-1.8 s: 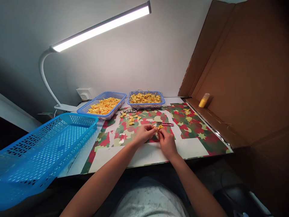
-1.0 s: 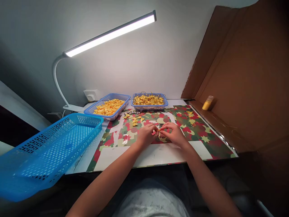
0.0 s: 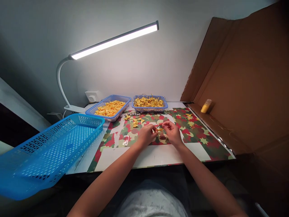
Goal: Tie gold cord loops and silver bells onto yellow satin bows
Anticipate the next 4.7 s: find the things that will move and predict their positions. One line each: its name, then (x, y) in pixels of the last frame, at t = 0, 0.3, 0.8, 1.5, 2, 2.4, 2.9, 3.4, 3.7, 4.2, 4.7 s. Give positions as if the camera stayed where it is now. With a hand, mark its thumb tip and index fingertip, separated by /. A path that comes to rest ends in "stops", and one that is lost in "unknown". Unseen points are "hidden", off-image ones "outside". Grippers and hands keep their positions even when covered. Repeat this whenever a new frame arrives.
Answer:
yellow satin bow with bell and gold cord loop: (159, 130) (158, 131) (158, 128) (161, 136) (158, 132) (156, 132) (155, 130) (156, 126) (152, 127) (150, 128) (150, 128)
left hand: (155, 132)/(156, 133) (154, 133)/(154, 133) (155, 131)/(153, 133) (160, 139)/(155, 140) (156, 132)/(154, 134) (151, 133)/(153, 132) (152, 110)/(154, 119) (157, 121)/(157, 123) (154, 118)/(155, 119) (153, 119)/(153, 118) (151, 119)/(151, 118)
right hand: (163, 125)/(162, 126) (172, 114)/(171, 116) (178, 105)/(178, 107) (173, 102)/(176, 107) (172, 103)/(174, 105) (161, 103)/(163, 104) (158, 108)/(158, 111) (154, 117)/(153, 118) (154, 120)/(152, 120) stops

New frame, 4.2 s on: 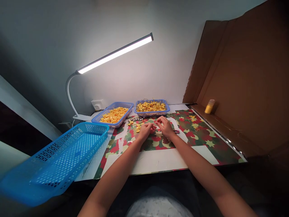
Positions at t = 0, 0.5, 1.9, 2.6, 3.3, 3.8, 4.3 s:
left hand: (155, 123)/(155, 122) (153, 123)/(153, 122) (158, 126)/(158, 124) (156, 125)/(155, 132) (156, 126)/(155, 133) (154, 126)/(152, 129) (153, 127)/(151, 127)
right hand: (157, 122)/(157, 124) (156, 123)/(157, 125) (157, 123)/(158, 125) (156, 121)/(157, 122) (155, 121)/(155, 123) (157, 120)/(157, 121) (163, 115)/(163, 114)

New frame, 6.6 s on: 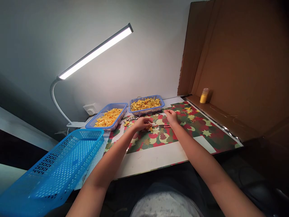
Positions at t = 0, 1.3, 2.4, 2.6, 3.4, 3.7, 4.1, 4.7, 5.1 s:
yellow satin bow with bell and gold cord loop: (150, 129) (149, 128) (149, 129) (150, 129) (150, 130) (150, 130) (150, 130) (152, 127) (156, 120)
left hand: (153, 125)/(152, 124) (151, 108)/(150, 112) (146, 105)/(143, 109) (145, 105)/(142, 108) (143, 104)/(141, 107) (143, 104)/(141, 107) (141, 104)/(140, 107) (148, 107)/(146, 111) (147, 120)/(147, 120)

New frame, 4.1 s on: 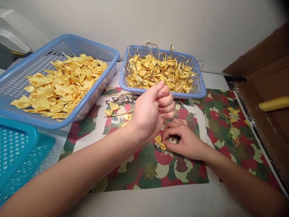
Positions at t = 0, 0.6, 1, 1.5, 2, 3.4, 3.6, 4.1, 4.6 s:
yellow satin bow with bell and gold cord loop: (159, 143) (167, 142) (178, 127) (178, 122) (177, 123) (178, 127) stops
left hand: (162, 81)/(158, 97) (178, 99)/(171, 114) (160, 125)/(159, 121) (179, 127)/(174, 135) (178, 128)/(171, 136) (180, 122)/(171, 130) stops
right hand: (164, 141)/(166, 146) (172, 140)/(174, 145) (184, 126)/(186, 133) (179, 124)/(182, 130) (181, 124)/(183, 128) (191, 130)/(192, 131) (190, 129)/(193, 131) (190, 128)/(192, 131) (193, 129)/(192, 130)

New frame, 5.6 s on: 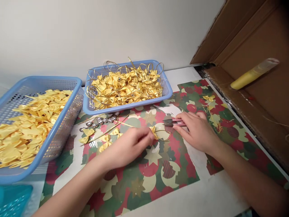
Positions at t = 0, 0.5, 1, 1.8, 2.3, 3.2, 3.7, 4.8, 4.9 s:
yellow satin bow with bell and gold cord loop: (154, 133) (154, 132) (159, 140) (162, 146) (165, 139) (165, 141) stops
left hand: (154, 139)/(149, 150) (154, 131)/(155, 129) (159, 135)/(153, 134) (167, 150)/(162, 137) (162, 142)/(160, 145) (163, 147)/(161, 151) (162, 145)/(163, 153) stops
right hand: (175, 124)/(175, 124) (173, 125)/(173, 121) (171, 138)/(166, 142) (168, 147)/(164, 153) (164, 145)/(172, 147) (169, 143)/(172, 152) (172, 142)/(175, 150) (170, 145)/(176, 154) (169, 145)/(174, 153)

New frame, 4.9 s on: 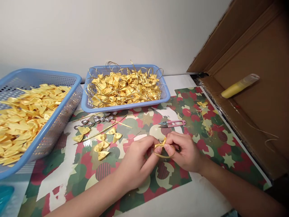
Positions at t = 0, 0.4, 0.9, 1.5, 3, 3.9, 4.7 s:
yellow satin bow with bell and gold cord loop: (163, 143) (161, 142) (156, 137) (156, 136) stops
pink-handled thread snips: (173, 124) (172, 124) (176, 140) (173, 139) (176, 123) (171, 139) (171, 139)
left hand: (161, 146)/(159, 155) (159, 141)/(156, 152) (157, 136)/(153, 151) (156, 138)/(155, 149) (155, 135)/(153, 149) (157, 141)/(160, 142) (156, 141)/(161, 143)
right hand: (165, 145)/(170, 154) (171, 127)/(174, 120) (179, 139)/(181, 140) (175, 140)/(179, 140) (177, 125)/(180, 125) (174, 142)/(173, 139) (175, 141)/(173, 141)

